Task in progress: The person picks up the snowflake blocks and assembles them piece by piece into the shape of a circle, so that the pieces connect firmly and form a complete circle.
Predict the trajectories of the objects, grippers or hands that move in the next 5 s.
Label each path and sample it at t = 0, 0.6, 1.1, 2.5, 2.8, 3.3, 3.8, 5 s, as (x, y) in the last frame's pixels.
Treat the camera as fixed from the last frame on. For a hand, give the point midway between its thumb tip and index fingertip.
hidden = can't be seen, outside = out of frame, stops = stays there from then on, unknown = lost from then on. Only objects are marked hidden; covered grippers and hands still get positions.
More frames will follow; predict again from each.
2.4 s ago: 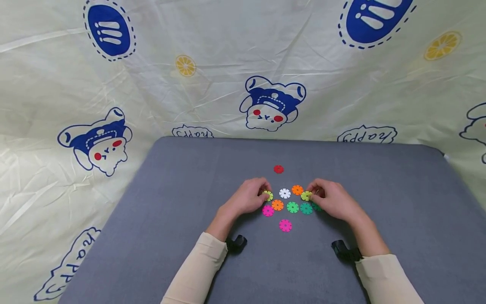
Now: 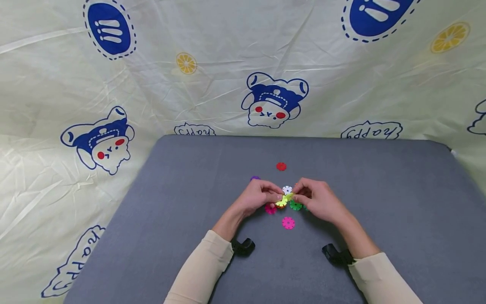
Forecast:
yellow snowflake block: (282, 202) (281, 203) (282, 198) (280, 192) (280, 192) (280, 192) (281, 194) (279, 198)
yellow snowflake block: (289, 197) (286, 199) (282, 193) (272, 194) (271, 193) (271, 193) (273, 196) (274, 205)
green snowflake block: (295, 205) (295, 205) (295, 205) (290, 193) (290, 194) (290, 194) (289, 195) (286, 193)

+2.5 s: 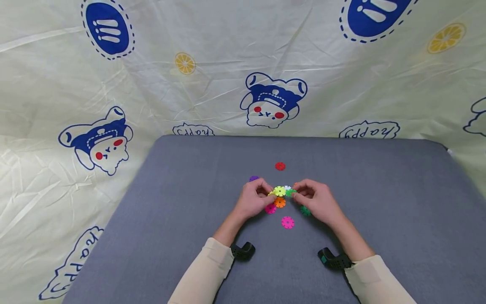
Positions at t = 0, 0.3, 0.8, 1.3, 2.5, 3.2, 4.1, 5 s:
yellow snowflake block: (279, 192) (279, 191) (279, 191) (280, 194) (278, 198) (277, 195) (279, 200) (281, 202)
yellow snowflake block: (271, 193) (271, 193) (271, 192) (272, 195) (273, 205) (276, 205) (276, 209) (278, 211)
teal snowflake block: (305, 210) (305, 210) (305, 210) (305, 210) (305, 210) (307, 206) (296, 189) (294, 187)
right hand: (300, 192) (299, 193) (298, 193) (297, 194) (298, 193) (311, 204) (304, 186) (303, 184)

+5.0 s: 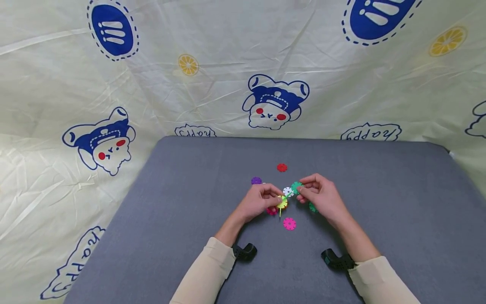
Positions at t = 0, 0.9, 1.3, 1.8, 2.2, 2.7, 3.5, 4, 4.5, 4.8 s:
yellow snowflake block: (283, 203) (281, 205) (274, 209) (271, 207) (271, 207) (271, 208) (273, 214) (271, 210) (262, 204) (258, 201)
yellow snowflake block: (280, 212) (279, 214) (277, 219) (275, 217) (273, 217) (274, 218) (276, 224) (276, 221) (265, 214) (264, 210)
green snowflake block: (286, 197) (284, 199) (278, 202) (274, 199) (275, 199) (275, 201) (278, 205) (275, 202) (264, 195) (260, 192)
teal snowflake block: (296, 187) (290, 193) (282, 195) (279, 192) (279, 192) (280, 195) (283, 199) (278, 196) (269, 190) (263, 188)
orange snowflake block: hidden hidden hidden (283, 207) (288, 204) (290, 195) (289, 196) (285, 190) (276, 185) (268, 180)
pink snowflake block: (272, 211) (272, 211) hidden hidden hidden hidden hidden hidden (271, 210) (283, 201)
left hand: (290, 198) (290, 198) (289, 191) (286, 189) (285, 190) (285, 191) (289, 197) (285, 192) (275, 186) (269, 182)
right hand: (305, 185) (298, 190) (291, 192) (289, 207) (295, 201) (299, 193) (298, 195) (295, 193) (285, 211) (290, 205)

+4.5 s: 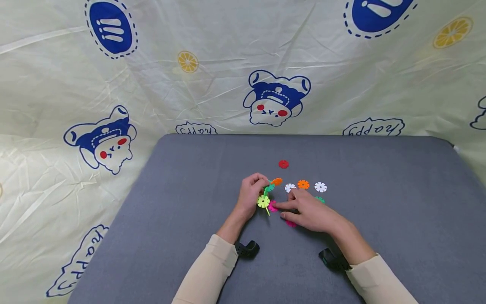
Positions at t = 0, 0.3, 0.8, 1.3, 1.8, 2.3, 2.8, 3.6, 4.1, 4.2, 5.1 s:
yellow snowflake block: (264, 201) (260, 198) (256, 194) (258, 195) (262, 199) (266, 200) (264, 200) (269, 205) (271, 210) (271, 210) (274, 216)
yellow snowflake block: (267, 211) (265, 207) (263, 201) (265, 202) (267, 207) (272, 207) (269, 209) (273, 214) (274, 220) (274, 220) (278, 226)
green snowflake block: (266, 193) (262, 189) (255, 185) (257, 186) (264, 190) (266, 191) (266, 192) (270, 197) (275, 202) (275, 202) (277, 207)
teal snowflake block: (270, 187) (265, 185) (258, 179) (260, 180) (268, 185) (269, 186) (270, 187) (274, 191) (280, 197) (280, 197) (281, 202)
orange snowflake block: (277, 182) (270, 177) (261, 172) (264, 173) (272, 179) (273, 179) (274, 180) (279, 184) (286, 192) stops
teal snowflake block: (320, 199) (320, 199) (320, 199) (320, 199) (320, 199) (320, 199) (319, 201) (311, 192) (299, 192) stops
pink snowflake block: (273, 207) (284, 198) (287, 201) (290, 205) stops
pink snowflake block: (292, 224) (292, 224) (292, 224) (300, 211) (306, 210) stops
orange snowflake block: (303, 184) (303, 184) (303, 184) (312, 184) (314, 183) stops
purple snowflake block: hidden hidden hidden (279, 186) (291, 180) stops
left hand: (276, 183) (270, 179) (264, 176) (266, 176) (274, 179) (277, 178) (277, 179) (281, 184) (288, 190) (288, 190) (291, 194)
right hand: (287, 208) (292, 202) (272, 197) (292, 205) (308, 185) (326, 174) (327, 198) (320, 188) (309, 188) (309, 187) (305, 189)

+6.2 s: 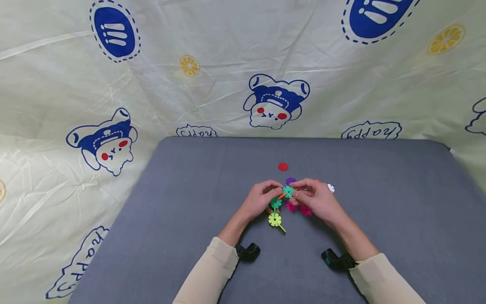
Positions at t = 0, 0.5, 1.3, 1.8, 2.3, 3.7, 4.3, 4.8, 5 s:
yellow snowflake block: (275, 220) (274, 218) (269, 217) (267, 219) (264, 221) (270, 224) (270, 225) stops
yellow snowflake block: (283, 228) (284, 226) (277, 226) (274, 228) (270, 230) (281, 228) (280, 230) (277, 234) (277, 235)
green snowflake block: (275, 210) (273, 209) (269, 208) (268, 209) (266, 211) (266, 214) (265, 215) stops
teal snowflake block: (276, 203) (273, 202) (271, 201) (271, 202) (269, 206) (267, 207) (267, 209) stops
orange snowflake block: (282, 196) (276, 194) (275, 194) (275, 195) (273, 199) (269, 199) (270, 202) hidden hidden
teal snowflake block: (288, 192) (282, 189) (281, 189) (282, 192) (280, 196) (273, 193) (273, 195) hidden hidden
pink snowflake block: (292, 206) (292, 206) (293, 197) (292, 192) (287, 196) (279, 188) (280, 190) stops
pink snowflake block: (306, 210) (306, 210) (306, 210) (306, 210) (306, 210) (307, 211) (297, 193) (292, 189) (291, 190)
left hand: (291, 190) (288, 189) (287, 185) (287, 187) (287, 190) (280, 187) (288, 187) (289, 190) (289, 191)
right hand: (298, 190) (299, 195) (301, 195) (300, 193) (295, 198) (311, 212) (304, 190) (301, 187) (300, 187)

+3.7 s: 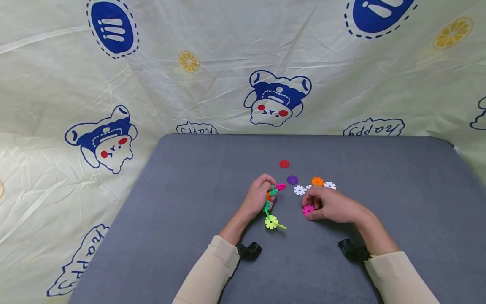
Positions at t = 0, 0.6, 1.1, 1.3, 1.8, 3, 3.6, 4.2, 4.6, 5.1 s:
teal snowflake block: (268, 205) (268, 207) (268, 210) (268, 210) (268, 212) stops
pink snowflake block: (308, 210) (298, 192) (293, 188) (292, 188) (289, 192) stops
left hand: (281, 185) (289, 185) (291, 188) (290, 189) (290, 191) (293, 183) stops
right hand: (312, 210) (305, 188) (302, 185) (301, 186) (297, 189) (309, 193) (311, 191) (309, 190) stops

